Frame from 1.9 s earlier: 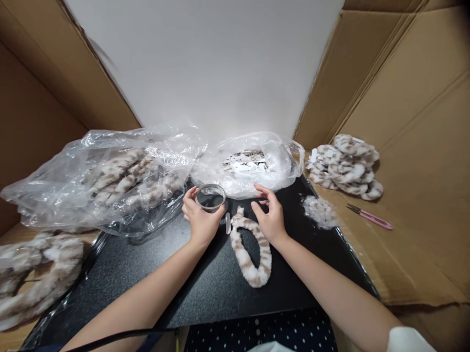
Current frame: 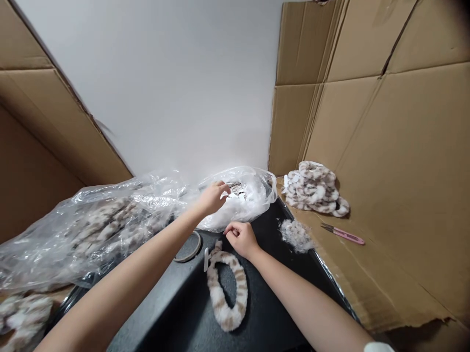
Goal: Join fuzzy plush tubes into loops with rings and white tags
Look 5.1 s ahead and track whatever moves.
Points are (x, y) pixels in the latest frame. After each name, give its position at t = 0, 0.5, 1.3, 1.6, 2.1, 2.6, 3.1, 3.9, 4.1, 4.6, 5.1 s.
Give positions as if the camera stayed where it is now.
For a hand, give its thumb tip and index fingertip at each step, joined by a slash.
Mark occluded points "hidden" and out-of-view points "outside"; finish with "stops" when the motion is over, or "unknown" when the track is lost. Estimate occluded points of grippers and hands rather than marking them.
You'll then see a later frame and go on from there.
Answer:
metal ring with white tag: hidden hidden (228, 183) (224, 195) (214, 242) (217, 240) (222, 242) (219, 237) (212, 228) (202, 243) (197, 248)
left hand: (225, 197)/(230, 197) (240, 189)/(239, 185) (230, 177)/(229, 178) (224, 192)/(219, 190) (213, 237)/(207, 236) (213, 242)/(211, 238) (218, 249)/(217, 235) (214, 231)/(213, 241) (219, 213)/(213, 223) (206, 231)/(206, 238) (202, 236)/(205, 244)
right hand: (228, 234)/(223, 238) (223, 236)/(218, 237) (226, 234)/(221, 237) (225, 229)/(223, 230) (217, 236)/(222, 243) (223, 226)/(228, 239) (226, 225)/(225, 238) (228, 226)/(228, 237) (230, 221)/(225, 232) (226, 222)/(224, 227) (229, 195)/(231, 192)

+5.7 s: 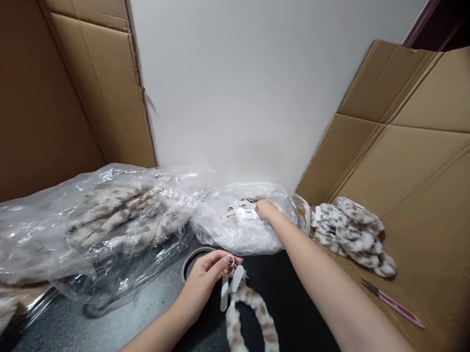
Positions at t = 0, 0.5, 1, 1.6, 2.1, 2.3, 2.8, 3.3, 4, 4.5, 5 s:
metal ring with white tag: (235, 271) (236, 270) (236, 287) (242, 297) (241, 304) (243, 305) (246, 300) (247, 310) (247, 311) (256, 287) (259, 306)
metal ring with white tag: hidden (266, 196) (261, 274) (256, 288) (256, 290) (257, 292) (261, 283) (261, 291) (262, 298) (275, 282) (277, 286)
left hand: (233, 255)/(238, 262) (236, 257)/(239, 263) (241, 265)/(239, 271) (256, 286)/(255, 286) (256, 282)/(255, 298) (257, 285)/(257, 296) (255, 290)/(252, 280) (257, 294)/(248, 284) (256, 291)/(247, 277) (252, 292)/(249, 281) (260, 298)/(265, 289)
right hand: (252, 214)/(255, 210) (270, 196)/(267, 199) (267, 262)/(265, 272) (255, 287)/(249, 277) (256, 289)/(246, 273) (256, 289)/(247, 275) (264, 281)/(253, 268) (267, 290)/(252, 271) (269, 296)/(256, 281) (275, 281)/(270, 280) (271, 290)/(272, 288)

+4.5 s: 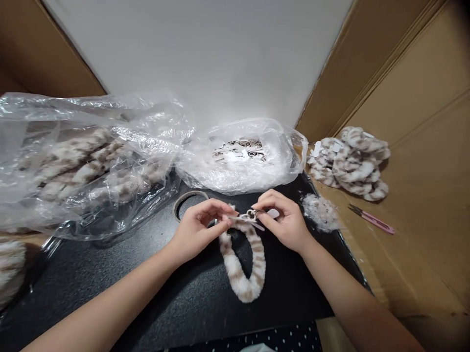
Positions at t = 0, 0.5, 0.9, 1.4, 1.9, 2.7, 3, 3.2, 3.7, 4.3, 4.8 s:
metal ring with white tag: (239, 219) (241, 232) (237, 231) (236, 225) (233, 223) (235, 221) (228, 211) (220, 211) (209, 197) (219, 215) (220, 220)
metal ring with white tag: (257, 213) (257, 216) (253, 217) (246, 207) (236, 208) (235, 210) (232, 219) (226, 214) (216, 200) (229, 220) (228, 222)
metal ring with white tag: hidden hidden hidden hidden hidden hidden hidden hidden (259, 132) (244, 223) (239, 227)
left hand: (234, 223)/(232, 215) (242, 227)/(248, 219) (240, 225)/(235, 228) (236, 215)/(233, 220) (235, 219)/(235, 214) (232, 213)/(237, 205) (228, 212)/(232, 210) (220, 207)/(223, 210) (206, 194)/(199, 186) (227, 213)/(219, 199) (228, 215)/(224, 196)
right hand: (258, 213)/(251, 212) (251, 219)/(252, 218) (245, 223)/(247, 215) (246, 207)/(246, 200) (256, 155)/(255, 154) unknown

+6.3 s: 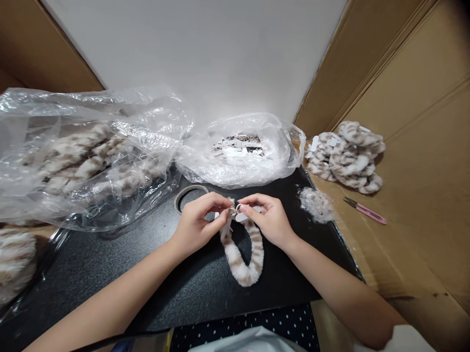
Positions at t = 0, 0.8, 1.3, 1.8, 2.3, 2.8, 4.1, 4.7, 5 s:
left hand: (229, 212)/(234, 208) (229, 210)/(236, 211) (229, 211)/(236, 211) (230, 214)/(236, 214) (229, 212)/(234, 215) (229, 213)/(233, 217) (230, 214)/(228, 216) (231, 214)/(232, 219) (230, 215)/(230, 219)
right hand: (239, 207)/(238, 204) (235, 210)/(239, 210) (239, 208)/(245, 206) (240, 210)/(246, 202) (239, 209)/(248, 203) (240, 209)/(250, 204) (240, 205)/(249, 198) (242, 202)/(255, 199) (243, 202)/(257, 198)

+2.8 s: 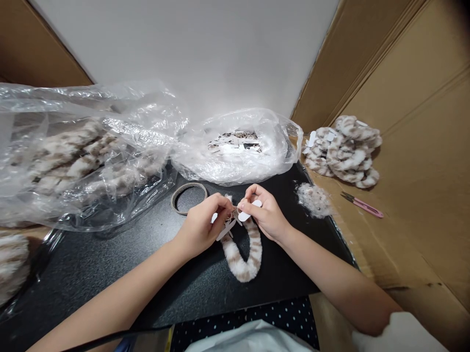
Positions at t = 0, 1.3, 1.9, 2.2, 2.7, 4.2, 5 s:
left hand: (226, 209)/(230, 214) (227, 211)/(226, 212) (228, 211)/(229, 216) (227, 211)/(227, 216) (227, 211)/(227, 217) (227, 211)/(226, 220) (230, 212)/(228, 224)

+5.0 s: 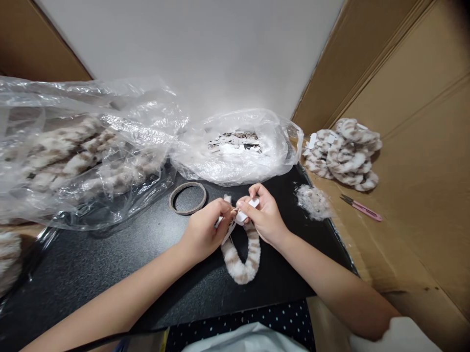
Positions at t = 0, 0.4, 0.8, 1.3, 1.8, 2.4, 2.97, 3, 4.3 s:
metal ring with white tag: (243, 211) (242, 209) (243, 205) (237, 221) (242, 220) (244, 220) (242, 218) (242, 218) (240, 211)
left hand: (229, 213)/(226, 225) (228, 210)/(228, 212) (227, 204)/(233, 204) (227, 210)/(235, 210) (230, 214)/(240, 213) (230, 214)/(242, 213) (232, 215)/(242, 211) (232, 214)/(242, 210) (232, 211)/(233, 211)
right hand: (236, 202)/(252, 198) (238, 198)/(250, 198) (240, 201)/(244, 199) (234, 217)/(237, 212) (238, 218)/(240, 223) (235, 224)/(246, 228) (238, 219)/(245, 224) (237, 219)/(244, 223) (234, 203)/(240, 223)

